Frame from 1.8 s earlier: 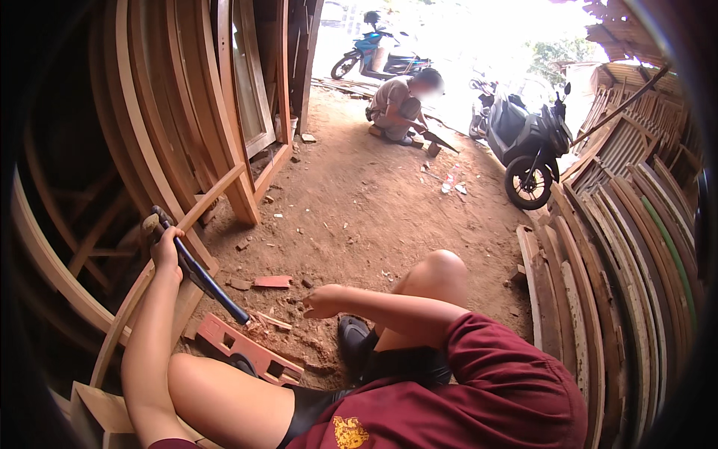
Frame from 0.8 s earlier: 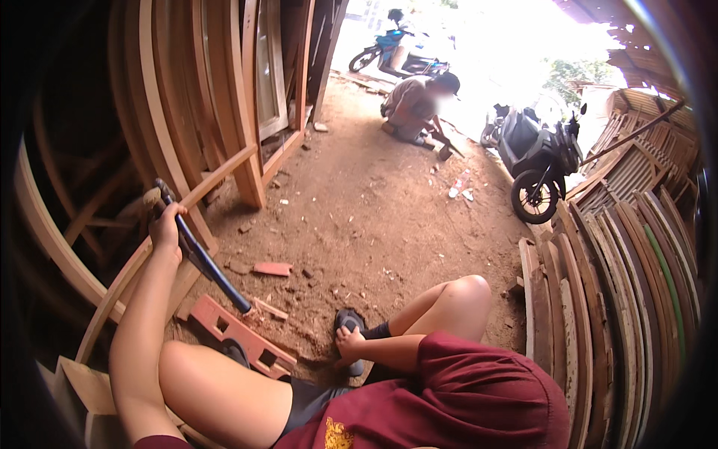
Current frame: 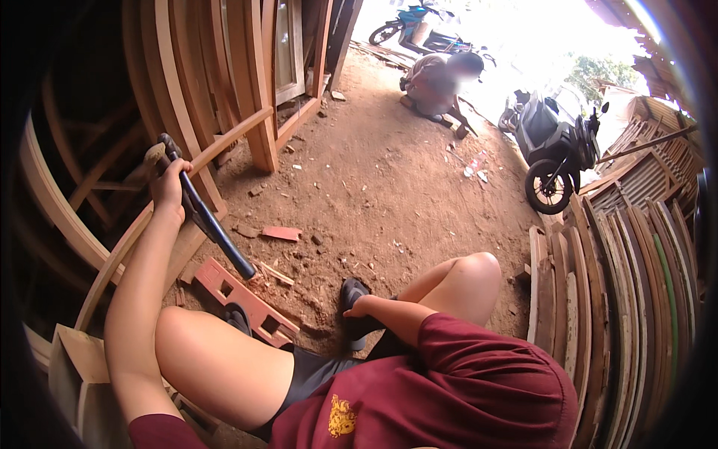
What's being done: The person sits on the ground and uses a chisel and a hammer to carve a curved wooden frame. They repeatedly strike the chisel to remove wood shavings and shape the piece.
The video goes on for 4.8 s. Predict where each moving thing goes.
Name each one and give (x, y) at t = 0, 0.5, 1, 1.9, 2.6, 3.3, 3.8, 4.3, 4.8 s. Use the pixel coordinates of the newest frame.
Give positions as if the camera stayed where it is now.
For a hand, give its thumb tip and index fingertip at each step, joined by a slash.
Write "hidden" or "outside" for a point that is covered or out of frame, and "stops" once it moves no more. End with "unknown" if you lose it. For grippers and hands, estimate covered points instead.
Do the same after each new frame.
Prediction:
hammer with black handle: (203, 211) (210, 203) (259, 186) (298, 158) (279, 153) (292, 157) (293, 176) (309, 178) (327, 191)
chisel with mushroomed wooden handle: (171, 180) (173, 174) (217, 184) (165, 175) (207, 231) (212, 234) (216, 237) (174, 246) (175, 258)
left hand: (186, 163)/(181, 161) (194, 146)/(192, 149) (232, 154)/(233, 160) (178, 168)/(161, 168) (218, 250)/(213, 242) (223, 256)/(219, 246) (221, 249)/(216, 241) (180, 229)/(181, 231) (174, 237)/(175, 246)
right hand: (341, 314)/(357, 301) (300, 222)/(295, 220) (246, 184)/(243, 182) (281, 139)/(282, 143) (270, 145)/(270, 146) (282, 151)/(277, 156) (286, 180)/(283, 176) (299, 155)/(283, 173) (317, 171)/(302, 189)

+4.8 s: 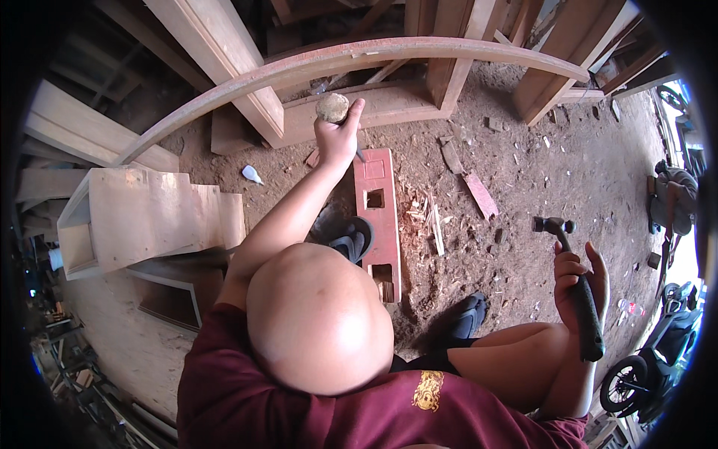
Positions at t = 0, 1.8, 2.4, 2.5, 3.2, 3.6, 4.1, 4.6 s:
hammer with black handle: (576, 281) (570, 271) (509, 209) (505, 130) (516, 219) (534, 215) (526, 172) (458, 191)
chisel with mushroomed wooden handle: (342, 128) (355, 124) (358, 118) (356, 123) (351, 116) (353, 118) (370, 131) (363, 132)
left hand: (362, 104)/(353, 114) (376, 114)/(366, 126) (381, 112)/(367, 123) (381, 118)/(370, 129) (369, 101)/(358, 121) (375, 105)/(365, 120) (392, 122)/(387, 122) (380, 121)/(374, 131)
right hand: (591, 245)/(562, 242) (574, 232)/(558, 231) (499, 197)/(494, 186) (491, 131)/(487, 120) (500, 193)/(505, 216) (528, 190)/(524, 214) (523, 145)/(513, 182) (434, 171)/(446, 192)

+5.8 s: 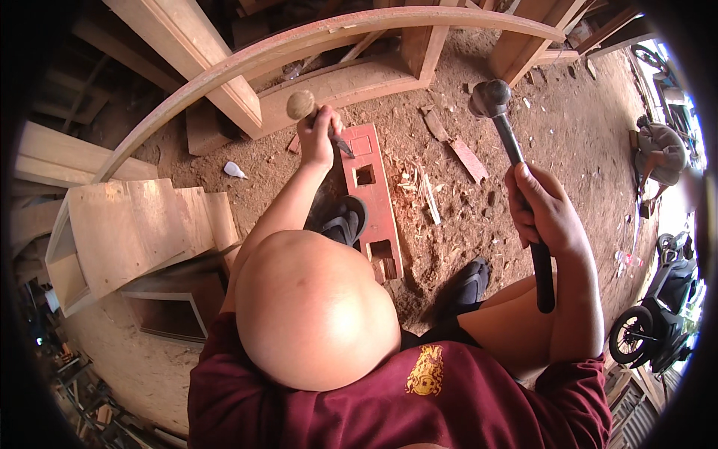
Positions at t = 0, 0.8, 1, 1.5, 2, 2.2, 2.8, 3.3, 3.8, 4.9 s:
hammer with black handle: (524, 189) (523, 191) (522, 189) (509, 190) (413, 163) (469, 189) (529, 197) (531, 195) (531, 196) (452, 123)
chisel with mushroomed wooden handle: (323, 126) (321, 135) (320, 138) (329, 139) (346, 141) (318, 131) (327, 108) (347, 112) (349, 112) (372, 116)
left hand: (327, 107)/(326, 120) (323, 117)/(329, 130) (323, 120)/(330, 132) (337, 122)/(338, 134) (364, 123)/(356, 116) (332, 109)/(326, 122) (337, 87)/(329, 99) (367, 96)/(358, 97) (362, 101)/(358, 100) (397, 107)/(391, 118)
right hand: (519, 164)/(511, 191) (518, 167)/(508, 195) (517, 167)/(508, 195) (498, 167)/(496, 194) (391, 161)/(412, 165) (446, 173)/(455, 191) (521, 170)/(517, 193) (521, 171)/(519, 194) (521, 172)/(520, 196) (421, 106)/(437, 117)

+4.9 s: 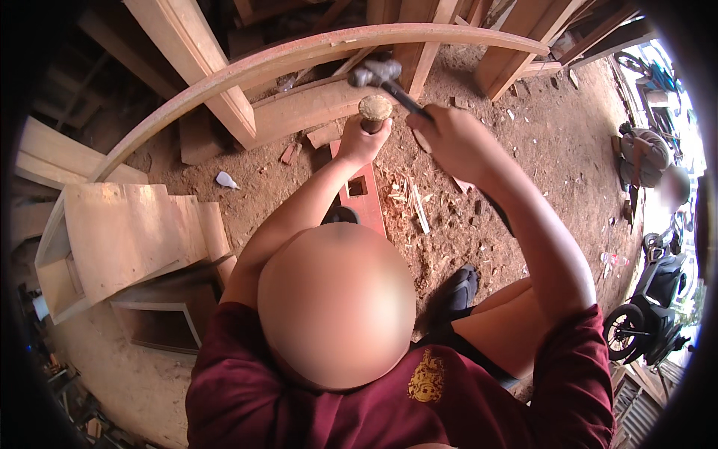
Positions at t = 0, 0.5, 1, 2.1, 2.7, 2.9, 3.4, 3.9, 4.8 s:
hammer with black handle: (447, 135) (475, 170) (515, 178) (437, 134) (482, 175) (513, 196) (530, 190) (523, 177) (444, 137)
chisel with mushroomed wooden handle: (368, 128) (363, 112) (338, 116) (361, 118) (348, 110) (330, 115) (337, 116) (345, 112) (364, 127)
left hand: (392, 120)/(386, 131) (380, 107)/(371, 119) (354, 103)/(348, 110) (376, 110)/(372, 122) (368, 104)/(360, 113) (341, 87)/(334, 99) (353, 101)/(346, 107) (363, 102)/(357, 112) (382, 119)/(372, 134)
right hand: (420, 118)/(433, 129) (451, 142)/(461, 166) (508, 152)/(503, 177) (408, 110)/(425, 114) (460, 155)/(470, 177) (505, 171)/(504, 196) (529, 163)/(519, 188) (518, 149)/(514, 178) (414, 115)/(428, 131)

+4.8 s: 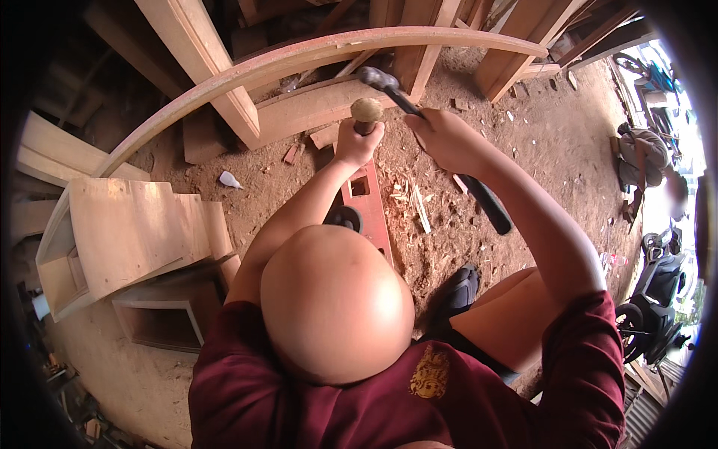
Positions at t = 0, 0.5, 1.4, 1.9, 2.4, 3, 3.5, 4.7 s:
hammer with black handle: (442, 137) (509, 177) (498, 166) (452, 73) (427, 129) (506, 182) (505, 178) (497, 155)
chisel with mushroomed wooden handle: (362, 128) (329, 121) (339, 118) (354, 117) (353, 123) (310, 125) (328, 120) (337, 117)
left hand: (379, 120)/(370, 135) (343, 106)/(337, 112) (357, 109)/(351, 117) (370, 112)/(362, 123) (375, 118)/(366, 130) (320, 105)/(314, 116) (343, 106)/(337, 113) (355, 106)/(349, 117)
right hand: (412, 116)/(425, 131) (500, 151)/(499, 177) (491, 142)/(490, 172) (416, 72)/(425, 72) (395, 108)/(411, 118) (498, 156)/(495, 181) (499, 153)/(494, 179) (490, 128)/(487, 160)

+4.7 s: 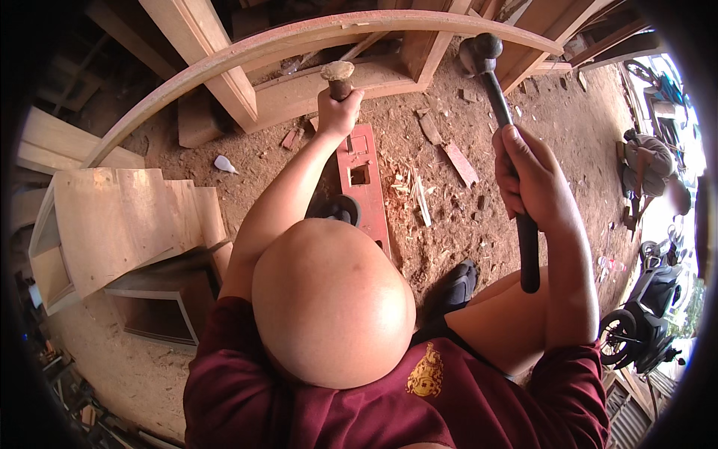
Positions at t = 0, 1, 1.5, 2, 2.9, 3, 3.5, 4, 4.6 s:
hammer with black handle: (514, 155) (440, 75) (506, 203) (530, 194) (470, 164) (481, 173) (533, 196) (513, 145) (473, 163)
chisel with mushroomed wooden handle: (342, 101) (349, 112) (335, 98) (332, 108) (358, 114) (354, 106) (333, 104) (362, 109) (353, 97)
left hand: (362, 91)/(355, 102) (369, 106)/(359, 121) (350, 74)/(341, 86) (347, 94)/(342, 101) (381, 110)/(369, 122) (374, 100)/(363, 111) (347, 88)/(340, 98) (381, 104)/(374, 115) (372, 91)/(362, 104)
right hand: (509, 125)/(502, 159) (407, 66)/(423, 77) (492, 174)/(494, 200) (529, 170)/(521, 196) (447, 148)/(454, 162) (457, 154)/(462, 170) (529, 175)/(523, 199) (497, 128)/(496, 153) (449, 140)/(457, 162)

